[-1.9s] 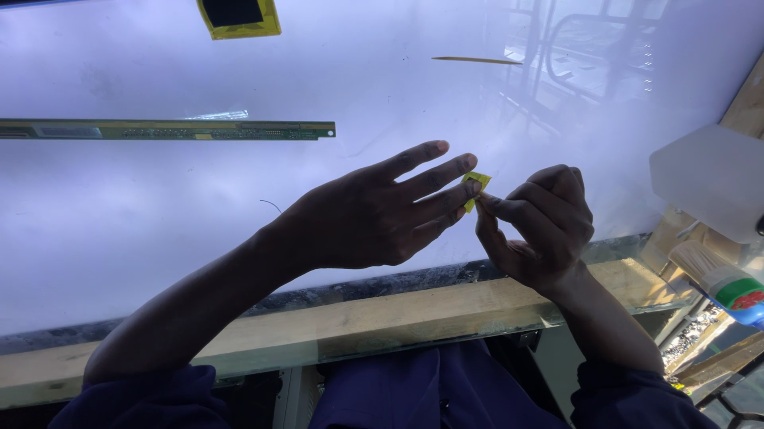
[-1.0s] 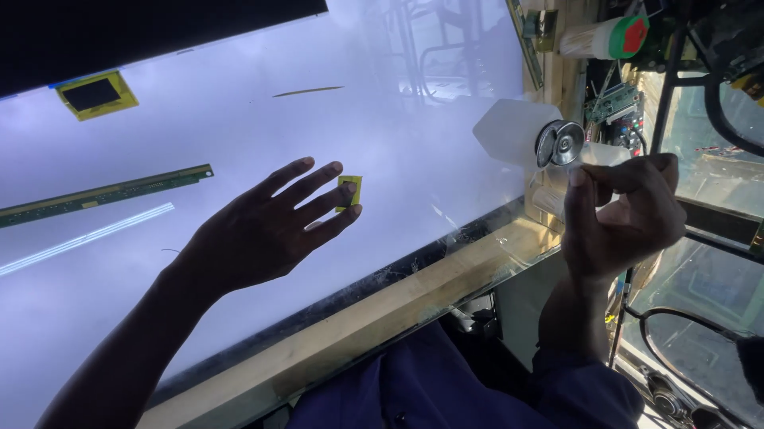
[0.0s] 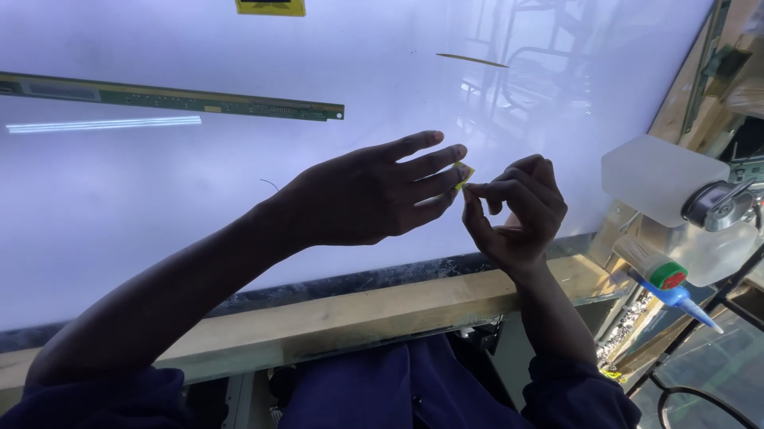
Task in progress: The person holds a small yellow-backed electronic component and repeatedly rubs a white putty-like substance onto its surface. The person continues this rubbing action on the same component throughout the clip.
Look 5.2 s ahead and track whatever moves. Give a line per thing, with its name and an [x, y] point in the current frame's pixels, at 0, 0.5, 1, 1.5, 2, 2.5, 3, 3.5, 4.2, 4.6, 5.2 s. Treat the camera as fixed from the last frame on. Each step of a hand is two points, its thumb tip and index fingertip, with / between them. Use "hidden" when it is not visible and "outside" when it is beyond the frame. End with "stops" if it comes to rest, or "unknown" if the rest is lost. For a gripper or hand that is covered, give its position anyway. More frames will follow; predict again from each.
small white putty-like wad: [464, 187] [461, 186] [467, 188] [467, 184] [470, 183] [474, 179] [483, 174] [479, 176] stops
left hand: [424, 197]/[449, 186] [428, 194]/[450, 184] [433, 193]/[454, 179] [434, 195]/[454, 182] [442, 196]/[462, 181] stops
right hand: [470, 184]/[473, 198] [464, 182]/[468, 195] [469, 184]/[471, 196] [469, 184]/[472, 196] [473, 183]/[476, 196] [478, 179]/[480, 193] [485, 172]/[488, 187] stops

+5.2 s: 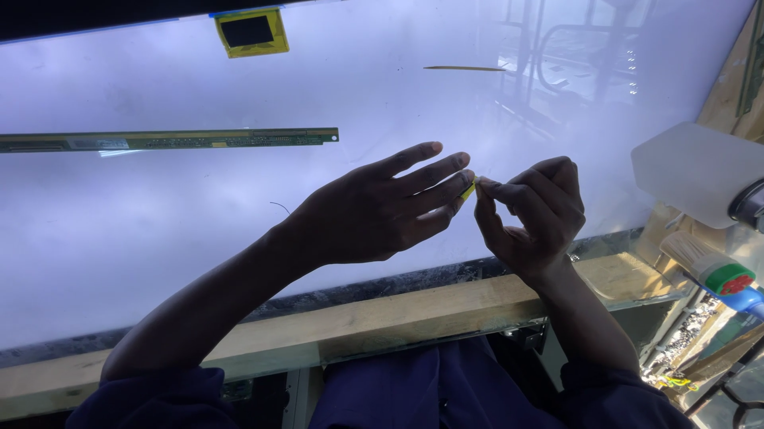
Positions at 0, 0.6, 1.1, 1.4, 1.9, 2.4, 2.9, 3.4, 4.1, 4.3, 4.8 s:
small white putty-like wad: [477, 181] [483, 183] [468, 196] [470, 195] [465, 195] [473, 201] [475, 196] [563, 229] outside outside outside
left hand: [444, 204]/[462, 190] [445, 205]/[466, 191] [445, 203]/[465, 192] [446, 205]/[463, 194] [446, 205]/[463, 193] [444, 203]/[465, 193] [444, 204]/[463, 194] [439, 211]/[467, 200] [426, 221]/[468, 206] stops
right hand: [486, 179]/[490, 192] [489, 182]/[492, 198] [478, 191]/[480, 206] [475, 191]/[477, 205] [472, 191]/[473, 204] [478, 194]/[480, 210] [478, 193]/[484, 214] [578, 230]/[579, 246] outside outside outside

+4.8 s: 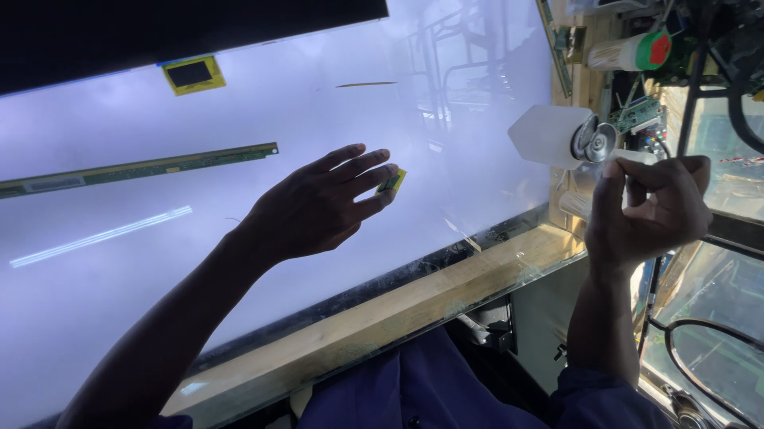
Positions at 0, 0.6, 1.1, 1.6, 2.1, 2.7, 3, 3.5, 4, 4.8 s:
small white putty-like wad: [612, 161] [388, 199] [386, 199] [392, 200] [390, 198] [392, 197] [405, 189] [395, 195] stops
left hand: [366, 205]/[394, 187] [366, 198]/[372, 192] [367, 196]/[367, 196] [368, 194]/[366, 196] [370, 192]/[366, 194] [372, 193]/[373, 189] [372, 195]/[375, 190] [374, 194]/[378, 185] [375, 194]/[382, 183] [375, 192]/[386, 180]
right hand: [611, 166]/[609, 184] [391, 195]/[395, 204] [390, 197]/[391, 205] [394, 198]/[394, 206] [396, 197]/[397, 205] [399, 197]/[397, 203] [406, 187]/[412, 194] [398, 192]/[402, 200] [400, 192]/[403, 201] [402, 187]/[402, 196]

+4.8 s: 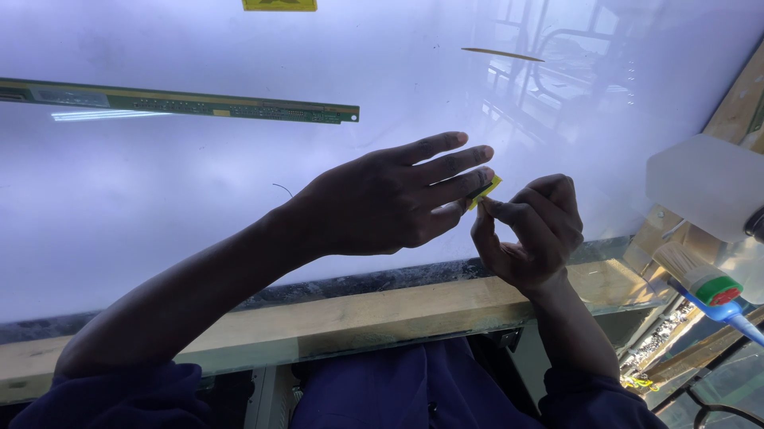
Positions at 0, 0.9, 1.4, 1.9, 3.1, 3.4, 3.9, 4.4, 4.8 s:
small yellow film component with black chip: [483, 191] [490, 188] [490, 189] [498, 183] stops
small white putty-like wad: [482, 200] [488, 195] [499, 201] [501, 193] [499, 198] [501, 196] [497, 189] stops
right hand: [492, 198]/[489, 210] [496, 194]/[496, 204] [503, 197]/[504, 212] [507, 192]/[508, 202] [504, 192]/[506, 210] [505, 193]/[507, 208] [504, 188]/[503, 199] stops

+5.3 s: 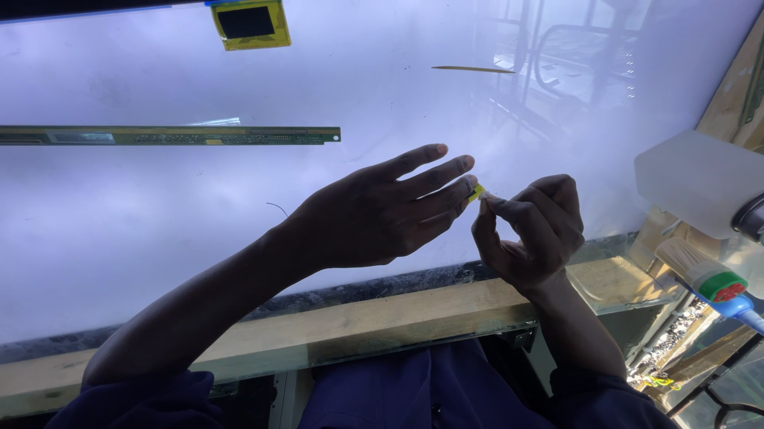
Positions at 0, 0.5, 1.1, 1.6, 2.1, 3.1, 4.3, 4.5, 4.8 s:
small white putty-like wad: [485, 197] [487, 199] [475, 206] [470, 207] [478, 210] [475, 206] [477, 206] [482, 213] [469, 214]
right hand: [491, 194]/[490, 205] [492, 196]/[492, 210] [481, 203]/[481, 216] [481, 203]/[477, 213] [484, 205]/[485, 219] [484, 205]/[487, 222] [482, 204]/[485, 222] [486, 208]/[490, 226] [476, 213]/[476, 216]

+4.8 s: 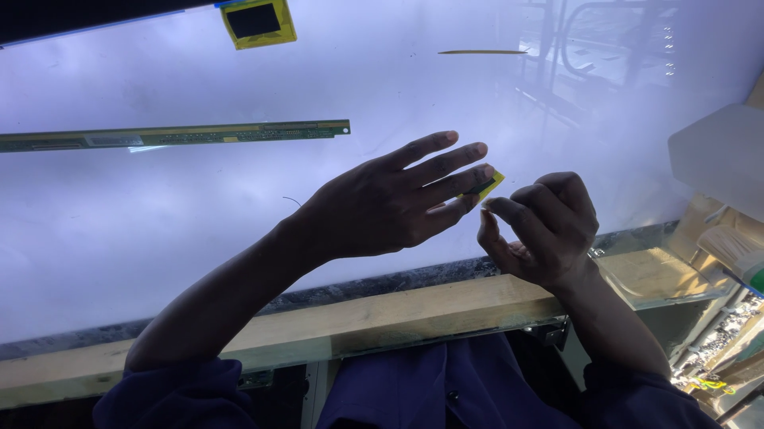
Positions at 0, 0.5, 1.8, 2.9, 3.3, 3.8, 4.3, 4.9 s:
small yellow film component with black chip: [483, 184] [477, 187] [477, 188] [476, 188] [475, 190] [478, 188] [484, 197] [490, 202]
small white putty-like wad: [486, 204] [479, 200] [479, 201] [492, 197] [489, 201] [492, 199] [562, 233] outside
left hand: [461, 197]/[484, 190] [458, 200]/[476, 189] [459, 200]/[474, 193] [459, 199]/[478, 189] [458, 200]/[479, 190] [460, 200]/[477, 193] [456, 205]/[476, 208] [455, 216]/[488, 215]
right hand: [493, 203]/[493, 206] [486, 195]/[486, 205] [487, 197]/[486, 211] [499, 195]/[498, 211] [498, 195]/[495, 208] [497, 195]/[500, 215] [572, 228]/[578, 249] outside

